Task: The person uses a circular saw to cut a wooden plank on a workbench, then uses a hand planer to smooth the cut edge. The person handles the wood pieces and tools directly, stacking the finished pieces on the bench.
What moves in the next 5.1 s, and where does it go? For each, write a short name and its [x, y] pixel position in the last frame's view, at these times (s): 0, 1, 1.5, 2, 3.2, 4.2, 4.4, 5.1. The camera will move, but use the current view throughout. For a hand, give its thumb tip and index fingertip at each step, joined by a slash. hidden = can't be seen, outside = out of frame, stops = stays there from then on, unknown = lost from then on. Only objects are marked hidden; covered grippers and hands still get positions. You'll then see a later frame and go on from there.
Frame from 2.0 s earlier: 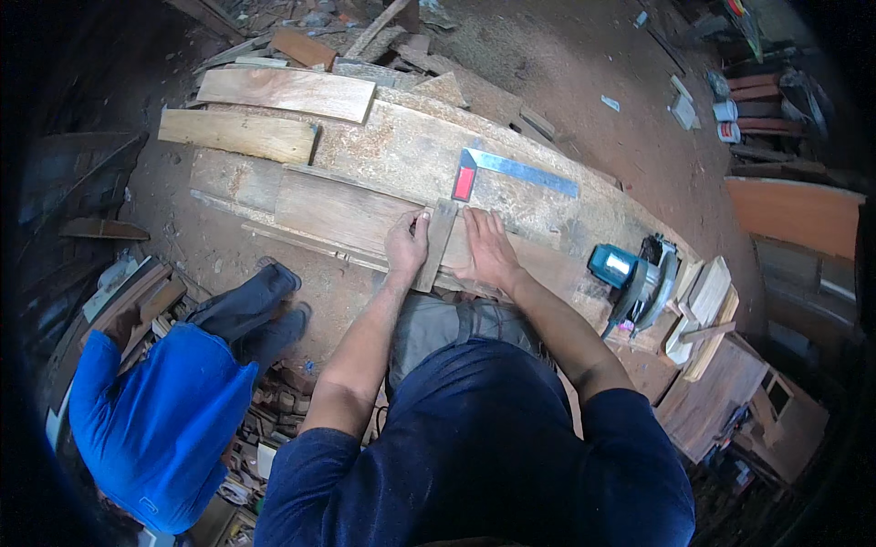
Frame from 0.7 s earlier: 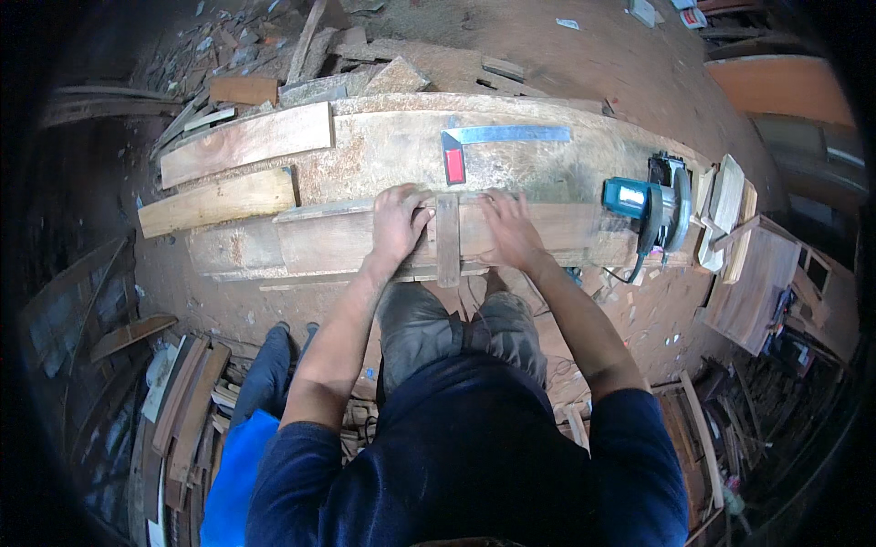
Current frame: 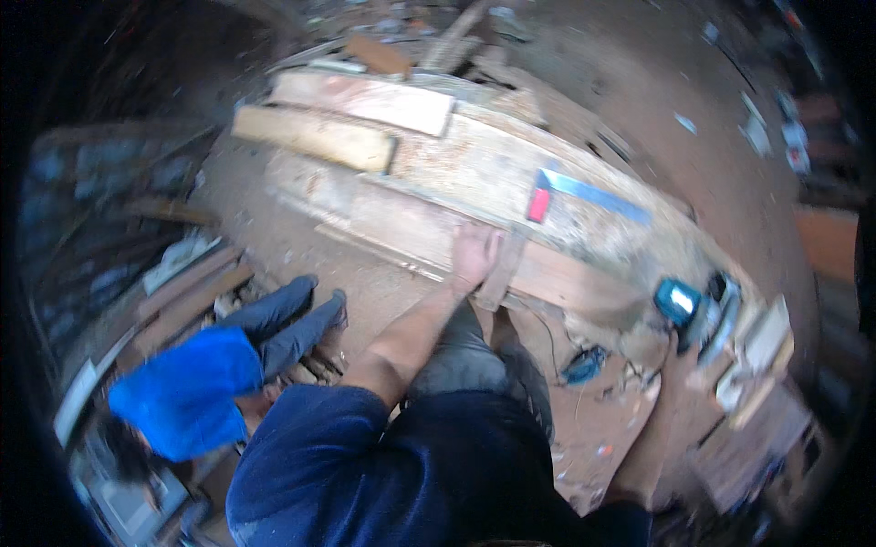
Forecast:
teal circular saw: [698, 310] [698, 303] [667, 425] [584, 413] [531, 353] stops
right hand: [673, 333]/[694, 332] [702, 308]/[716, 303] [675, 437]/[689, 430] [586, 442]/[594, 432] [532, 392]/[539, 377] [528, 391]/[535, 380] stops

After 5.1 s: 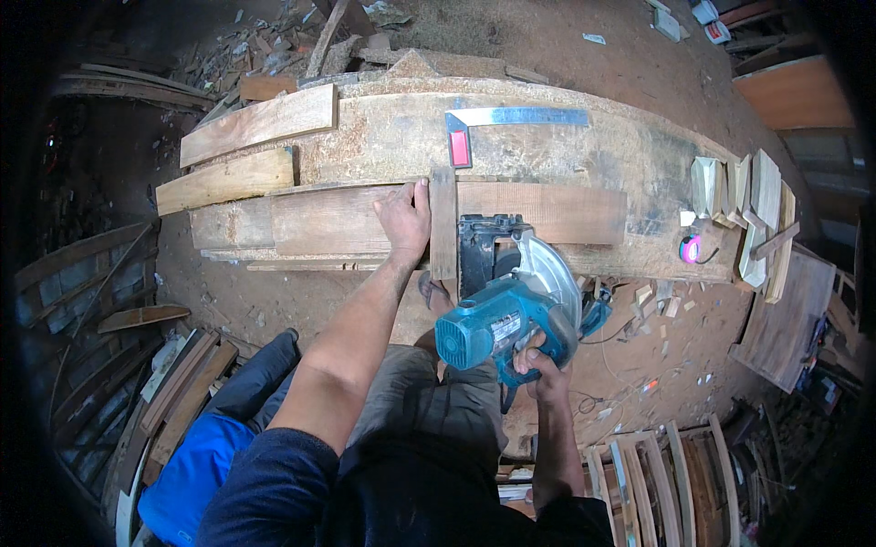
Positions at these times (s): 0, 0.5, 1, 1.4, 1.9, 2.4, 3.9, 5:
teal circular saw: [511, 304] [510, 291] [509, 284] [509, 274] [511, 255] [509, 235] [668, 183] [668, 183]
short wooden block: hidden hidden hidden hidden hidden hidden [499, 217] [481, 210]
left hand: [423, 183]/[419, 198] [425, 184]/[422, 200] [422, 187]/[419, 204] [423, 189]/[421, 204] [422, 190]/[420, 209] [412, 199]/[412, 209] [411, 186]/[405, 188] [411, 192]/[408, 203]
right hand: [531, 353]/[535, 346] [532, 342]/[538, 334] [532, 333]/[537, 323] [536, 322]/[540, 312] [540, 303]/[542, 294] [533, 278]/[533, 260] [451, 245]/[528, 213] [419, 224]/[498, 210]

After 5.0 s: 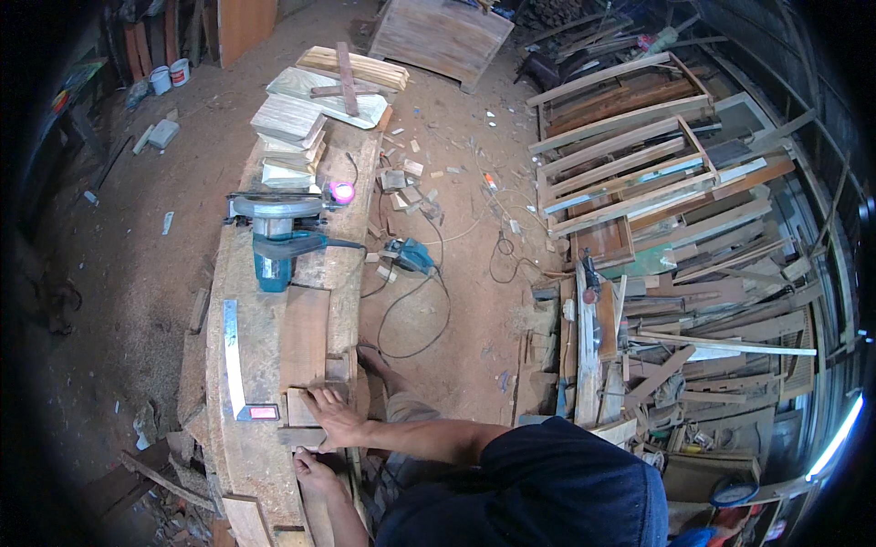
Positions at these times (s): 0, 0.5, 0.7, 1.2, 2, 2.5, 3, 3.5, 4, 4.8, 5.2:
reddish-brown wooden plank: [304, 336] [304, 336] [304, 336] [304, 336] [304, 336] [302, 332] [264, 475] [258, 505] stops
short wooden block: [304, 409] [307, 410] [309, 412] [314, 410] [322, 413] [322, 413] [322, 412] [322, 410] [315, 412] [311, 413] [308, 410]
left hand: [298, 449]/[307, 449] [299, 444]/[310, 447] [303, 446]/[311, 449] [318, 443]/[321, 444] [318, 445]/[323, 446] [315, 458]/[318, 455] [264, 522]/[260, 515] [310, 498]/[308, 501] [324, 444]/[325, 441] [316, 445]/[314, 442] [322, 420]/[308, 446]
right hand: [320, 450]/[304, 390] [323, 443]/[311, 383] [324, 443]/[317, 385] [326, 438]/[317, 380] [335, 391]/[313, 364] [333, 323]/[288, 310] [289, 462]/[237, 445] [320, 390]/[315, 384] [306, 383]/[304, 380] [304, 380]/[303, 378] [313, 398]/[309, 394]

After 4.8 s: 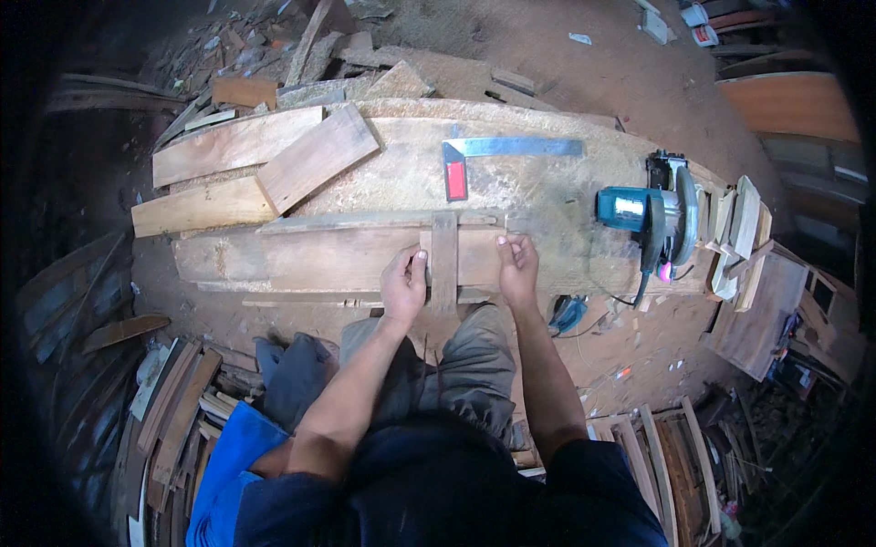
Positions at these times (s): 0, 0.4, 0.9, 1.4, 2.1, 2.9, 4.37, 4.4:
short wooden block: [475, 257] [481, 255] [486, 257] [546, 262] [510, 275] [489, 252] [458, 245] [459, 246]
left hand: [420, 252]/[420, 246] [458, 264]/[419, 242] [459, 259]/[428, 237] [458, 254]/[429, 234] [450, 238]/[472, 245] [417, 242]/[427, 237] [400, 227]/[398, 225] [398, 226]/[398, 225]
right hand: [500, 239]/[500, 236] [481, 252]/[480, 243] [492, 251]/[494, 240] [567, 265]/[573, 255] [516, 296]/[521, 272] [510, 256]/[513, 249] [465, 238]/[473, 232] [466, 239]/[474, 233]

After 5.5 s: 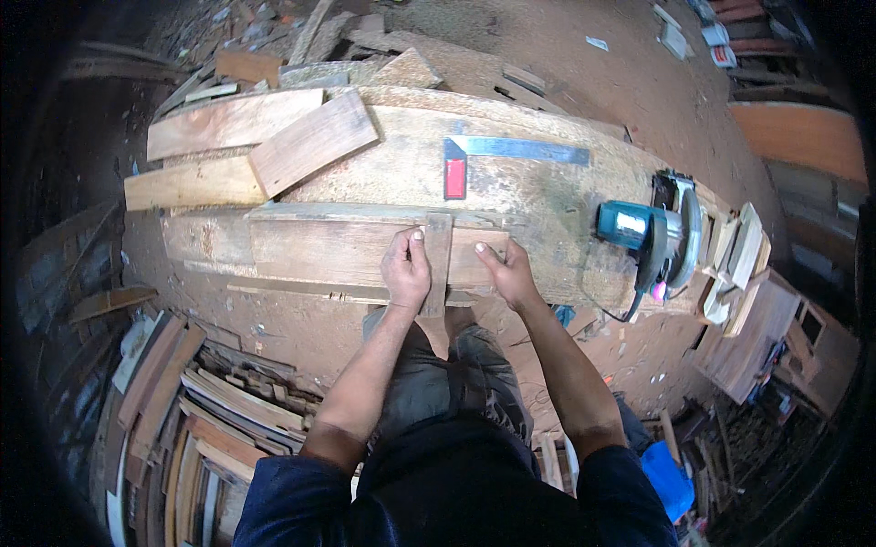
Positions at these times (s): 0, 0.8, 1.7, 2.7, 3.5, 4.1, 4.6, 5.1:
left hand: [416, 235]/[420, 234] [416, 230]/[417, 226] [414, 226]/[414, 224] [415, 235]/[413, 229] [402, 237]/[405, 237] [399, 216]/[397, 201] [401, 235]/[382, 220] [414, 244]/[415, 240]
right hand: [478, 247]/[479, 237] [481, 242]/[481, 240] [461, 284]/[467, 213] [460, 284]/[460, 210] [499, 296]/[539, 259] [548, 440]/[534, 442] [666, 329]/[668, 322] [478, 253]/[475, 244]

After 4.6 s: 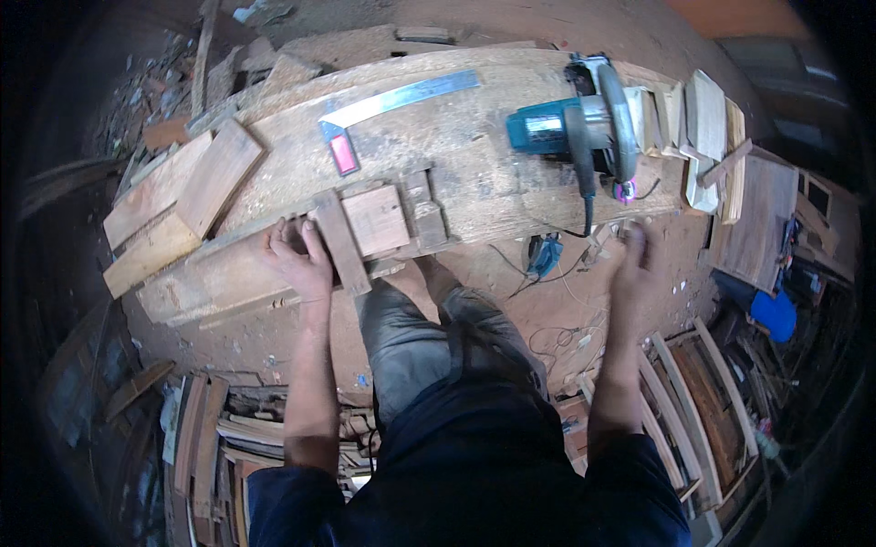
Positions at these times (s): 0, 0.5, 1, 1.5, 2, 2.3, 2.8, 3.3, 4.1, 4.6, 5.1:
teal circular saw: [578, 126] [578, 126] [578, 126] [578, 126] [578, 126] [578, 126] [578, 126] [578, 126] [578, 126] [578, 124] [535, 275]
left hand: [308, 227]/[288, 219] [327, 230]/[331, 226] [331, 232]/[332, 226] [330, 230]/[333, 226] [328, 226]/[329, 222] [326, 226]/[328, 221] [323, 217]/[318, 208] [314, 210]/[307, 209] [304, 220]/[281, 208] [315, 225]/[322, 231] [318, 222]/[322, 216]
right hand: [633, 233]/[635, 224] [392, 216]/[391, 208] [389, 208]/[392, 202] [394, 207]/[397, 201] [383, 203]/[386, 195] [380, 204]/[388, 198] [383, 200]/[392, 191] [378, 198]/[390, 187] [417, 186]/[437, 162] [565, 145]/[583, 135] [560, 319]/[565, 300]

